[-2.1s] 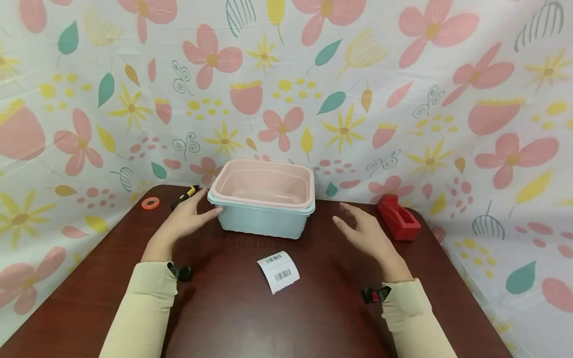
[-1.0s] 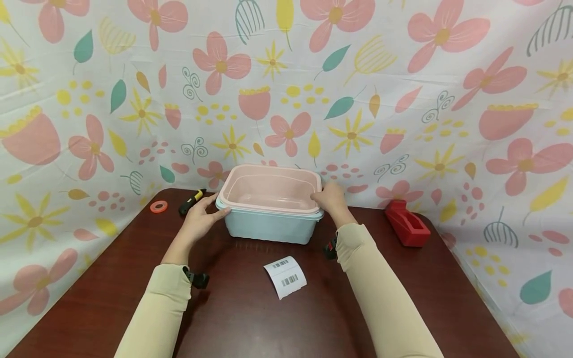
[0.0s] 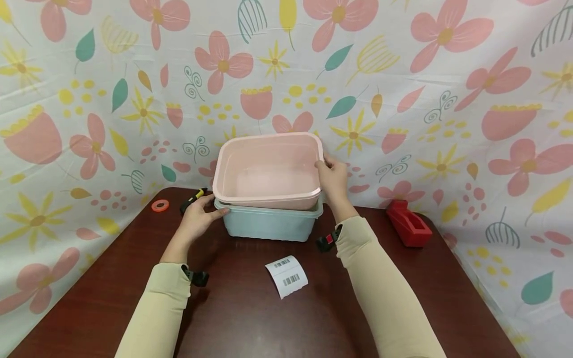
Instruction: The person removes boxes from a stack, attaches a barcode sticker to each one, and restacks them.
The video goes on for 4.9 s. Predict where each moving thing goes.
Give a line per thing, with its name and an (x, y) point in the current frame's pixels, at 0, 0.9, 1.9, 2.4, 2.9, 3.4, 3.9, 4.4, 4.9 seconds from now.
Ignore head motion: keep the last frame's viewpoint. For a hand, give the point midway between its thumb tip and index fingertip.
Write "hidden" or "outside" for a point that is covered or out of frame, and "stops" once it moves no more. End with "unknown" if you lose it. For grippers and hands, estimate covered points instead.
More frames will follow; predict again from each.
pink plastic tub: (269, 172) (325, 154) (381, 193) (372, 214) (367, 218) stops
left hand: (233, 201) (228, 200) (224, 200) (222, 200) (222, 200) (222, 200) (222, 199) (265, 223) (292, 264)
right hand: (328, 156) (393, 150) (444, 196) (431, 211) (425, 212) (422, 210) (432, 204) (384, 213) (311, 256)

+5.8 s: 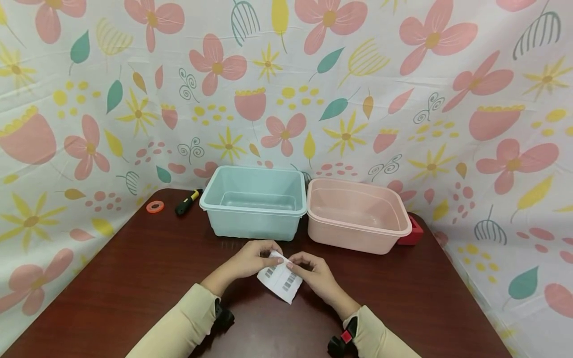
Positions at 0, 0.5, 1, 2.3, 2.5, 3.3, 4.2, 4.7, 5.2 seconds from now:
white sticker backing sheet: (280, 277) (287, 275) (290, 280) (295, 280) (299, 277) (303, 273) (312, 269) (313, 277) (318, 279)
white barcode sticker: (270, 271) (276, 272) (279, 277) (283, 278) (287, 275) (290, 269) (289, 263) (289, 256) (290, 256)
white barcode sticker: (289, 282) (295, 279) (299, 281) (303, 281) (306, 278) (310, 274) (323, 274) (325, 279) (328, 279)
right hand: (297, 264) (299, 263) (299, 265) (302, 266) (304, 263) (309, 261) (325, 263) stops

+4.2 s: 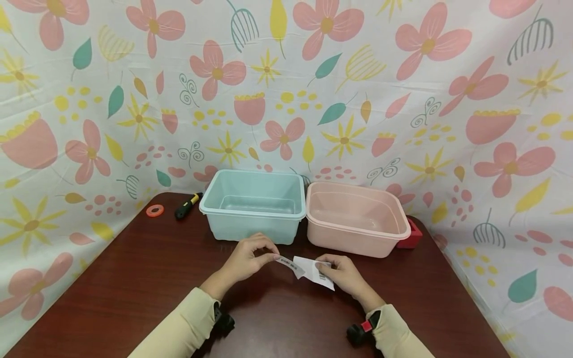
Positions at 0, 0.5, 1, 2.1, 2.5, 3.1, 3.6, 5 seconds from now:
white barcode sticker: (288, 266) (288, 259) (289, 258) (271, 244) (249, 239) (246, 234) (248, 234) (249, 230)
left hand: (288, 257) (286, 253) (285, 252) (268, 235) (246, 230) (244, 229) (246, 228) (248, 224)
right hand: (324, 265) (328, 267) (328, 265) (293, 244) (272, 236) (268, 234) (271, 232) (270, 228)

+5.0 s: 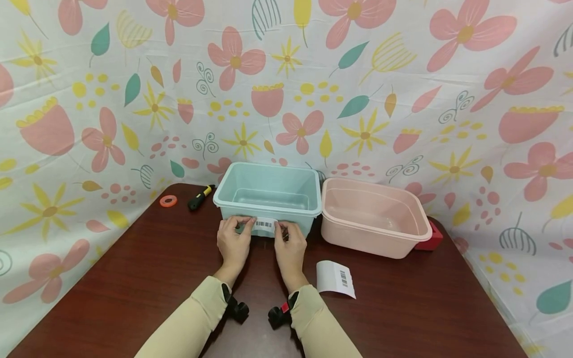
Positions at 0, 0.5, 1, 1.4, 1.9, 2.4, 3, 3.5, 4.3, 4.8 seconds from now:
white sticker backing sheet: (334, 277) (334, 277) (334, 277) (334, 277) (334, 277) (334, 277) (334, 277) (334, 277) (313, 261) (312, 261)
white barcode sticker: (344, 278) (344, 278) (344, 278) (344, 278) (344, 278) (344, 278) (344, 278) (340, 275) (321, 258) (320, 255)
left hand: (262, 220) (263, 219) (262, 219) (259, 220) (257, 221) (271, 228) (296, 240) (338, 266) (323, 260) (323, 260)
right hand: (285, 224) (287, 226) (287, 226) (288, 227) (289, 230) (288, 235) (305, 254) (352, 260) (342, 256) (328, 255)

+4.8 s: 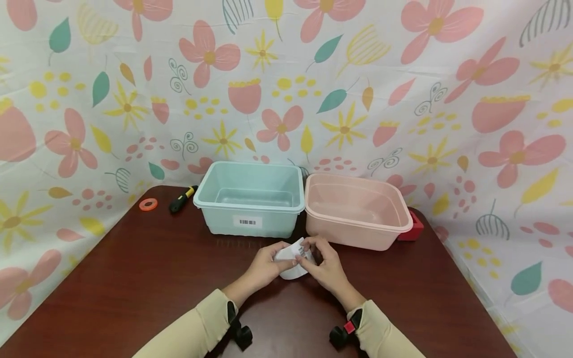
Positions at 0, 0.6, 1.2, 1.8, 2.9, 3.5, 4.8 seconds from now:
white sticker backing sheet: (292, 259) (291, 264) (290, 265) (290, 263) (298, 269) (298, 263) (290, 248)
white barcode sticker: (304, 252) hidden hidden (296, 245) (300, 252) (307, 242) (319, 240)
left hand: (307, 257) (308, 262) (308, 261) (307, 259) (307, 259) (302, 253) (289, 241)
right hand: (311, 252) (304, 256) (306, 255) (310, 254) (311, 253) (321, 244) (340, 243)

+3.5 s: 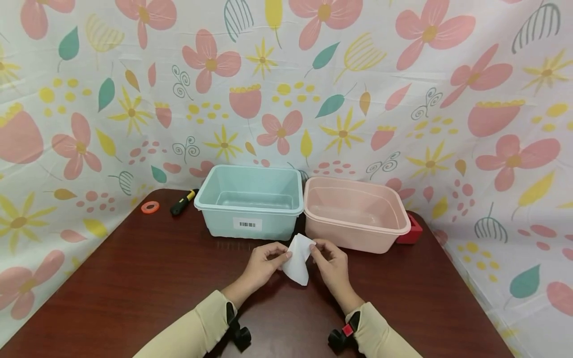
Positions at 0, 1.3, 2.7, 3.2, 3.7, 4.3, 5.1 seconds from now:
white sticker backing sheet: (296, 264) (288, 248) (279, 265) (274, 261) stops
white barcode sticker: (305, 244) (317, 242) (349, 251) (349, 253) (345, 261) (337, 274) (339, 259)
left hand: (301, 255) (288, 242) (284, 241) (285, 239) (328, 271) (332, 265) (337, 256)
right hand: (320, 246) (338, 245) (372, 255) (372, 255) (371, 258) (358, 268) (365, 261)

